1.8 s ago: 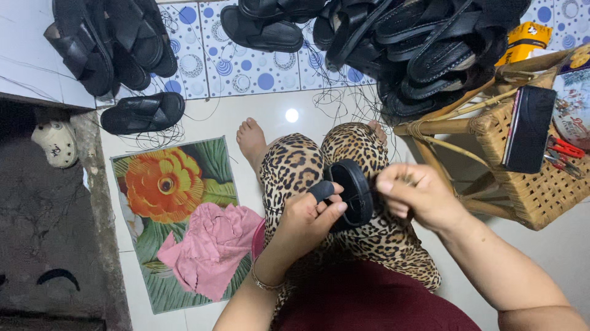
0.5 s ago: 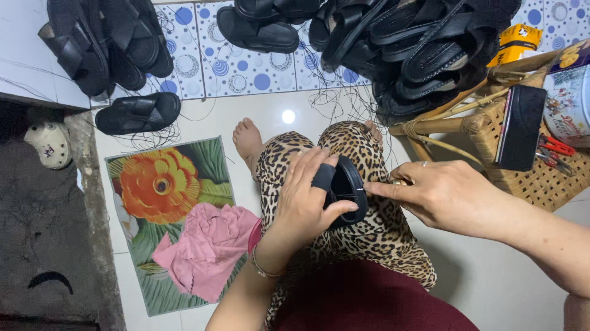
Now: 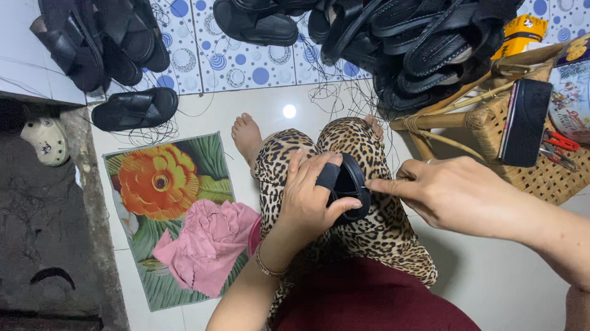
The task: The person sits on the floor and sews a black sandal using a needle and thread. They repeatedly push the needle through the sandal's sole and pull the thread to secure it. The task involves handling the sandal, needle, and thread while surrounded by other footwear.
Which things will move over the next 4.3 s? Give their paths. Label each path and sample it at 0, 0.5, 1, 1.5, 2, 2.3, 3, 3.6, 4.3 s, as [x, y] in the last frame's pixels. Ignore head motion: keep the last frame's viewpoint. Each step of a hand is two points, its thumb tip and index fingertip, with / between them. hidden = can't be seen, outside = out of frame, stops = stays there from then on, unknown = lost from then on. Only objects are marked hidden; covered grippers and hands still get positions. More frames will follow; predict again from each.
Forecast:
sewing awl needle: [383, 187] [372, 186] [365, 189] [365, 190] [379, 195] [406, 186] [391, 190] [396, 191] [386, 190]
left hand: [362, 202]/[339, 162] [363, 201]/[341, 158] [345, 197]/[340, 192] [337, 195]/[336, 182] [352, 200]/[350, 173] [334, 193]/[329, 169] [379, 207]/[346, 153] [375, 207]/[343, 155] [376, 207]/[348, 152]
right hand: [421, 201]/[371, 182] [409, 195]/[370, 182] [374, 193]/[375, 185] [376, 195]/[372, 184] [421, 203]/[371, 191] [447, 197]/[396, 180] [391, 193]/[368, 167] [391, 198]/[367, 171] [369, 197]/[354, 189]

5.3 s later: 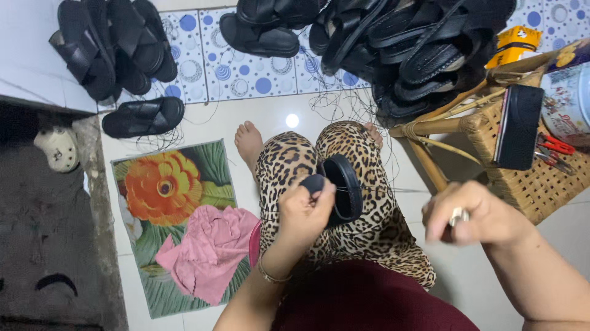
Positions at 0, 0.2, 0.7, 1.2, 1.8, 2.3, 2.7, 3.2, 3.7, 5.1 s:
sewing awl needle: [456, 217] [456, 180] [443, 176] [403, 181] [410, 199] [436, 163] [426, 161] [391, 184] [383, 177] [399, 187]
black sewing thread: [387, 191] [385, 184] [384, 181] [345, 184] [353, 190] [346, 184] [349, 181] [305, 184] [300, 182] [359, 184]
left hand: [327, 187]/[319, 203] [291, 178]/[287, 187] [332, 178]/[321, 194] [317, 172]/[310, 180] [331, 191]/[320, 201] [311, 191]/[319, 200] [306, 197]/[325, 200] [214, 158]/[238, 170] [223, 149]/[240, 158] [341, 196]/[344, 179]
right hand: [455, 231]/[424, 237] [452, 175]/[431, 173] [423, 175]/[412, 173] [373, 181]/[375, 189] [385, 192]/[374, 198] [427, 141]/[424, 151] [401, 152]/[405, 127] [368, 179]/[358, 195] [373, 160]/[363, 183] [368, 189]/[361, 184]

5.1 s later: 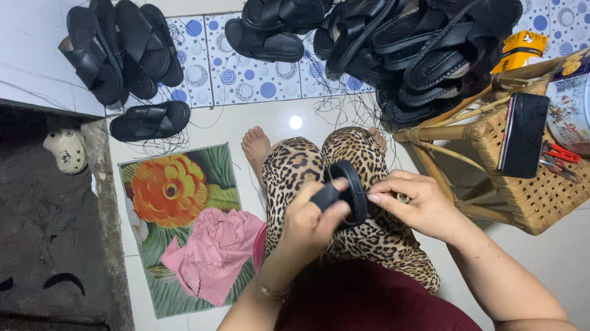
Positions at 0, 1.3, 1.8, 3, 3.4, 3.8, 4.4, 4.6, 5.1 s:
sewing awl needle: [402, 197] [378, 189] [380, 185] [364, 182] [366, 183] [377, 188] [405, 190] [405, 187] hidden
black sewing thread: [362, 193] [300, 196] [344, 188] hidden [342, 193] [352, 193] [350, 190] [351, 195] [336, 189]
left hand: [345, 206]/[348, 189] [233, 185]/[226, 184] [362, 198]/[341, 160] [355, 203]/[348, 197] [337, 188]/[331, 200] [344, 190]/[342, 168] [327, 180]/[332, 165] [308, 182]/[308, 166] [295, 192]/[302, 185]
right hand: [372, 199]/[365, 193] [388, 203]/[362, 184] [412, 195]/[369, 181] [371, 187]/[365, 177] [375, 191]/[366, 176] [409, 195]/[371, 183] [391, 181]/[399, 202] [389, 196]/[386, 207] [397, 155]/[395, 161]

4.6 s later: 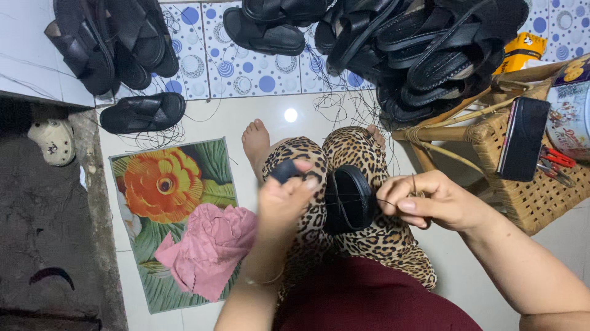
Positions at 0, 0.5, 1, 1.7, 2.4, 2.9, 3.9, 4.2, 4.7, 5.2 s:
sewing awl needle: [416, 194] hidden hidden [392, 186] [389, 160] [379, 188] [359, 185] [365, 188] [380, 190] [377, 186]
black sewing thread: [360, 200] [345, 193] [367, 179] [306, 194] [322, 191] [303, 194] [338, 194] [350, 194] [350, 194] hidden
left hand: [315, 184]/[316, 168] [305, 196]/[310, 189] [322, 217]/[333, 218] [223, 164]/[248, 180] [253, 183]/[248, 182] [253, 173]/[243, 171] [369, 200]/[347, 160] [341, 194]/[328, 191] [362, 206]/[341, 167] [367, 203]/[345, 167]
right hand: [400, 202]/[395, 212] [407, 160]/[405, 166] [458, 115]/[461, 97] [367, 176]/[366, 193] [383, 185]/[367, 145] [397, 199]/[367, 185] [372, 183]/[368, 182] [381, 195]/[374, 184] [404, 195]/[371, 186] [410, 189]/[369, 183]

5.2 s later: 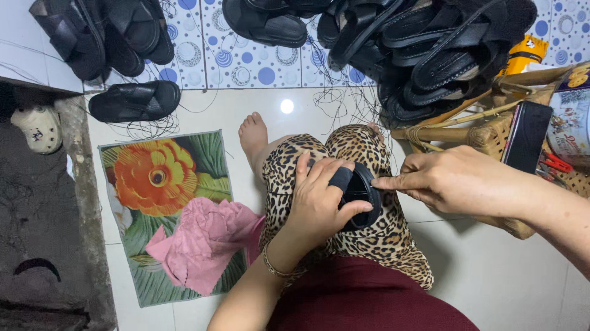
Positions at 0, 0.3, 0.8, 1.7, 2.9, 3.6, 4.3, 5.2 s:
sewing awl needle: [382, 187] [378, 185] [366, 186] [372, 190] [405, 187] [400, 194] [395, 201] [439, 188]
black sewing thread: hidden hidden hidden [362, 197] [374, 188] [345, 192] [344, 191] [387, 187]
left hand: [373, 206]/[352, 168] [378, 202]/[356, 167] [378, 199]/[354, 165] [361, 202]/[355, 199] [354, 184]/[337, 199] [342, 195]/[345, 173] [326, 192]/[332, 175] [357, 185]/[332, 207]
right hand: [416, 192]/[374, 183] [420, 190]/[379, 179] [387, 188]/[387, 181] [394, 199]/[378, 184] [391, 174]/[394, 196] [358, 202]/[349, 197] [367, 198]/[354, 194] [416, 180]/[422, 196]

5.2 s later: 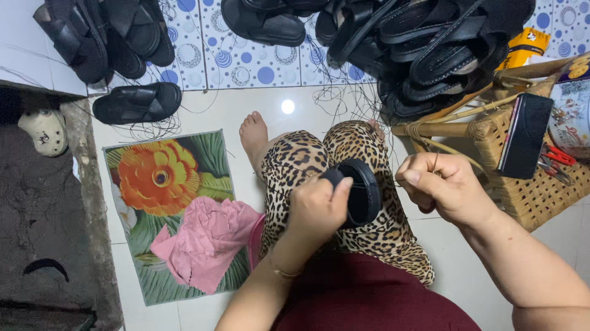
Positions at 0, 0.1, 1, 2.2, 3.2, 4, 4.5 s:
sewing awl needle: [431, 182] [439, 181] [412, 179] [510, 116] [404, 182] [392, 156] [401, 180]
black sewing thread: [381, 183] [379, 182] [339, 187] [303, 187] [366, 187] [368, 178] [365, 188]
left hand: [351, 182]/[327, 204] [339, 183]/[316, 205] [286, 180]/[289, 197] [219, 190]/[217, 206] [348, 189]/[319, 203] [347, 188]/[326, 216] [355, 225]/[349, 231]
right hand: [408, 175]/[415, 191] [412, 184]/[401, 190] [382, 170]/[377, 168] [494, 91]/[497, 105] [379, 182]/[376, 193] [381, 134]/[391, 157] [373, 190]/[370, 176]

